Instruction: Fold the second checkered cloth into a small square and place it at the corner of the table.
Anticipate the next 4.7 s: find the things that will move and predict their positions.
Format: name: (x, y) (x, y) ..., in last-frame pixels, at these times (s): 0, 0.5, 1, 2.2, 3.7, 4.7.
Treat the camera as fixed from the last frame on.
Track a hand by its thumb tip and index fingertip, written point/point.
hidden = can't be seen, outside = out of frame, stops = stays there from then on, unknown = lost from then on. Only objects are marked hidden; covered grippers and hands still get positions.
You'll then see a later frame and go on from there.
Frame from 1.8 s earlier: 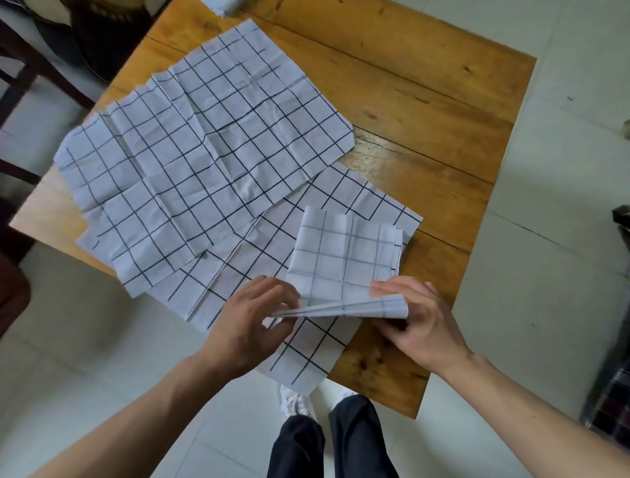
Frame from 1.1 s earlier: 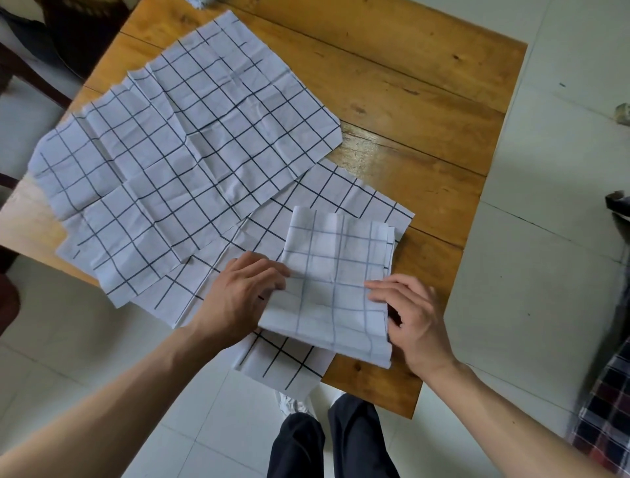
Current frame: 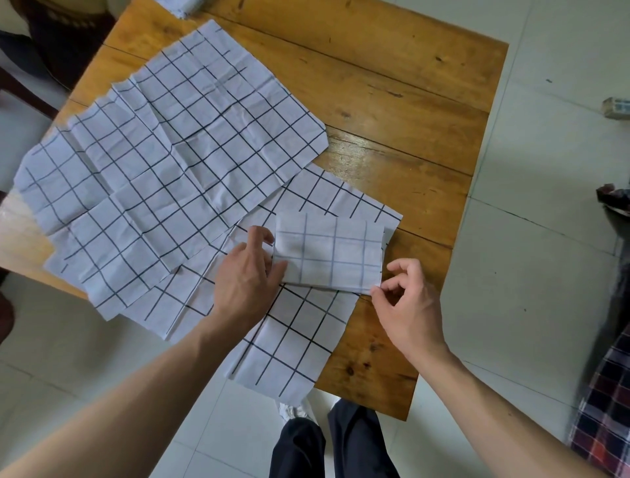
white checkered cloth: (329, 252) (333, 257) (336, 263) (329, 260) (341, 261) hidden
left hand: (281, 257)/(270, 240) (286, 258)/(288, 253) (284, 267)/(292, 246) (311, 285)/(297, 216) (287, 241)/(288, 240) unknown
right hand: (374, 286)/(388, 271) (361, 297)/(377, 285) (322, 270)/(315, 228) (348, 297)/(375, 245) (378, 271)/(380, 267) unknown

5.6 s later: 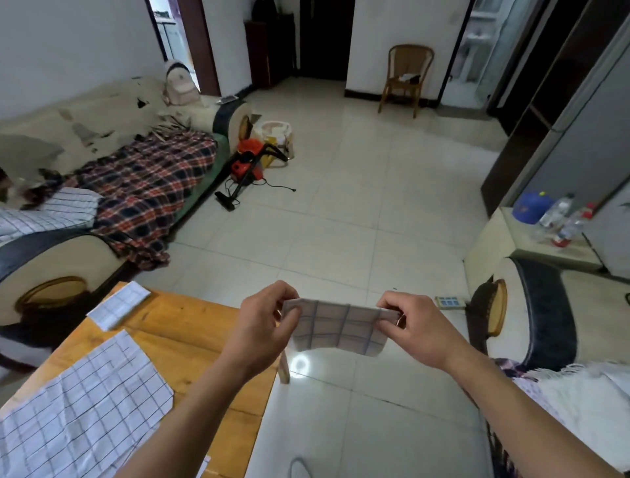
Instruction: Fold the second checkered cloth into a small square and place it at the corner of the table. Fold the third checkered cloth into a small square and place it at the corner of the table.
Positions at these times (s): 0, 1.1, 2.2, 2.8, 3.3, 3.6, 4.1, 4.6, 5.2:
white checkered cloth: (339, 325) (281, 204) (156, 266) (167, 318) (163, 314) stops
left hand: (298, 309)/(298, 309) (263, 187)/(265, 185) (128, 264)/(126, 261) (129, 329)/(120, 335) (132, 325)/(128, 332) (130, 296)/(123, 308) (194, 252)/(174, 273) (330, 302)/(327, 336) (368, 470)/outside
right hand: (378, 324)/(383, 325) (296, 177)/(296, 177) (146, 237)/(146, 236) (156, 295)/(157, 294) (145, 295)/(139, 295) (134, 280)/(121, 284) (174, 246)/(147, 262) (271, 296)/(249, 319) (314, 467)/outside

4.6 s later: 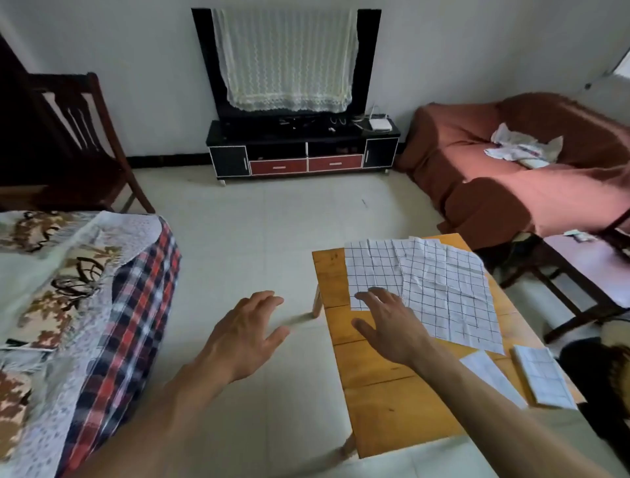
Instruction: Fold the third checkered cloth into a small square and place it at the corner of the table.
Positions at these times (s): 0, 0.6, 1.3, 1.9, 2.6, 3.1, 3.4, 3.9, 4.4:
left hand: (288, 324)/(282, 296) (238, 247)/(237, 237) (267, 153)/(270, 152) (323, 129)/(329, 130) (401, 125)/(409, 129) (409, 139)/(417, 145) (423, 145)/(427, 149) (439, 160)/(453, 166) (469, 181)/(475, 188)
right hand: (353, 318)/(356, 290) (268, 241)/(279, 226) (288, 161)/(301, 156) (338, 134)/(351, 134) (401, 137)/(414, 143) (398, 145)/(406, 154) (415, 155)/(424, 165) (425, 165)/(433, 177) (439, 184)/(442, 193)

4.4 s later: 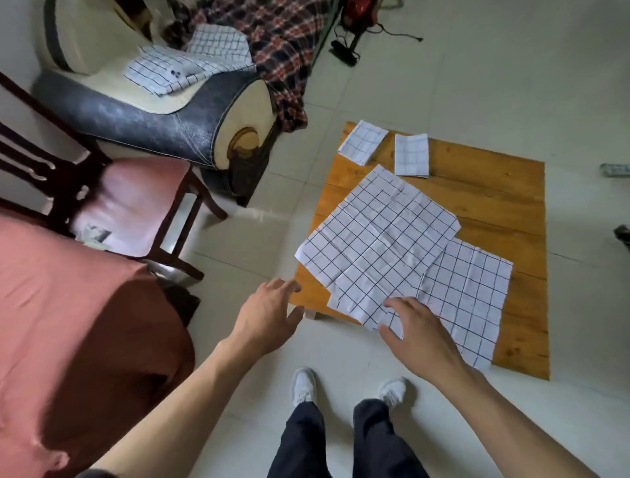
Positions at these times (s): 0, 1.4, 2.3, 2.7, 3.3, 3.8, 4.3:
white checkered cloth: (379, 241) (373, 246) (372, 244) (375, 246) (383, 287) (380, 304) (374, 292)
left hand: (301, 303)/(300, 286) (317, 298)/(323, 288) (318, 300)/(323, 287) (314, 285)/(323, 271) (335, 318)/(335, 319) (347, 336)/(344, 334) (329, 266)/(326, 268)
right hand: (380, 321)/(384, 302) (363, 319)/(362, 314) (362, 309)/(363, 311) (385, 308)/(384, 309) (436, 350)/(435, 350) (454, 360)/(454, 360) (428, 271)/(430, 275)

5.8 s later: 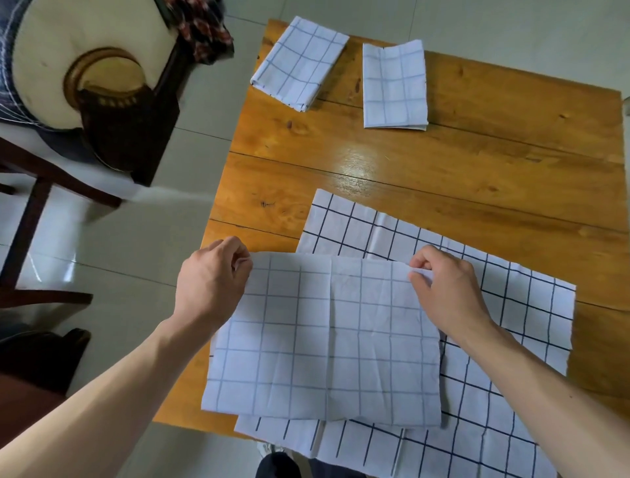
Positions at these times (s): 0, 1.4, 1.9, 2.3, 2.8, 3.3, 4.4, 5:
left hand: (241, 262)/(242, 264) (306, 321)/(302, 277) (298, 325)/(293, 275) (299, 325)/(294, 276) (324, 372)/(321, 326) (282, 385)/(280, 336) (285, 401)/(291, 353) (235, 405)/(251, 358)
right hand: (414, 272)/(414, 271) (351, 318)/(377, 274) (340, 345)/(358, 300) (328, 369)/(345, 320) (332, 370)/(347, 322) (364, 378)/(381, 329) (355, 409)/(360, 357) (419, 407)/(411, 366)

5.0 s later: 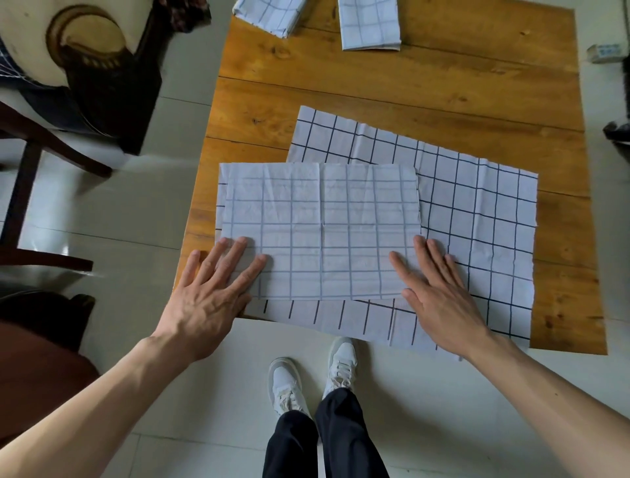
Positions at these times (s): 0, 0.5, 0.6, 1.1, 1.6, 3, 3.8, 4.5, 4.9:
white checkered cloth: (320, 232) (320, 232) (320, 232) (319, 234) (310, 244) (376, 285) (437, 332) (375, 233) (368, 228)
left hand: (243, 293)/(255, 256) (229, 305)/(240, 275) (231, 319)/(240, 277) (223, 320)/(233, 292) (213, 310)/(219, 313) (263, 321)/(269, 327) (355, 198)/(358, 216) (330, 152)/(334, 147) (327, 152)/(330, 147)
right hand: (408, 289)/(398, 251) (354, 298)/(350, 261) (341, 298)/(343, 266) (333, 299)/(333, 273) (315, 305)/(313, 281) (523, 312)/(512, 293) (618, 229)/(628, 258) (456, 184)/(454, 171) (417, 210)/(425, 198)

